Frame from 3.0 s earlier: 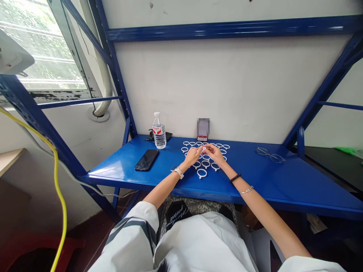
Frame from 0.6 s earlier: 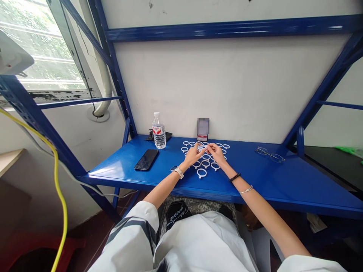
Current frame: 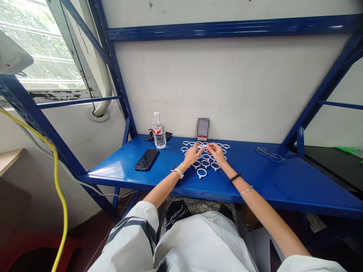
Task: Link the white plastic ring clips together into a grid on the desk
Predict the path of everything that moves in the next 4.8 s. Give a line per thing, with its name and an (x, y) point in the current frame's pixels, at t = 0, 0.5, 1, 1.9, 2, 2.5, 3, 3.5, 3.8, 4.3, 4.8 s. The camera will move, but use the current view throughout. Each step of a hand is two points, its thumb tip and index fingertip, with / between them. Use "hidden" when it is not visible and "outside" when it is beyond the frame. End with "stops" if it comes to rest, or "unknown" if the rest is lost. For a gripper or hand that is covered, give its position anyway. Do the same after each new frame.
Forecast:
left hand: (205, 147)/(202, 146) (204, 147)/(201, 145) (205, 147)/(201, 145) (207, 151)/(202, 145) (207, 151)/(202, 145) (207, 152)/(202, 145) (207, 152)/(203, 147) (208, 152)/(203, 148) (208, 152)/(203, 148) (206, 149)/(204, 148) (205, 147)/(201, 154)

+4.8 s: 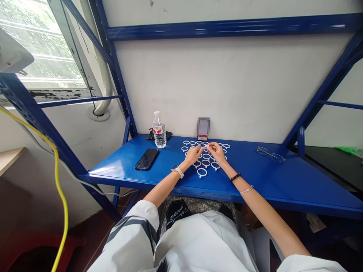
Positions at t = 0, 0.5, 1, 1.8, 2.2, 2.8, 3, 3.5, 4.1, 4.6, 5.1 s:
left hand: (205, 147)/(202, 154) (205, 148)/(200, 155) (206, 148)/(201, 156) (205, 148)/(203, 153) (206, 148)/(204, 152) (204, 148)/(204, 151) (203, 147)/(204, 150) (202, 146)/(203, 146) (204, 147)/(203, 151) stops

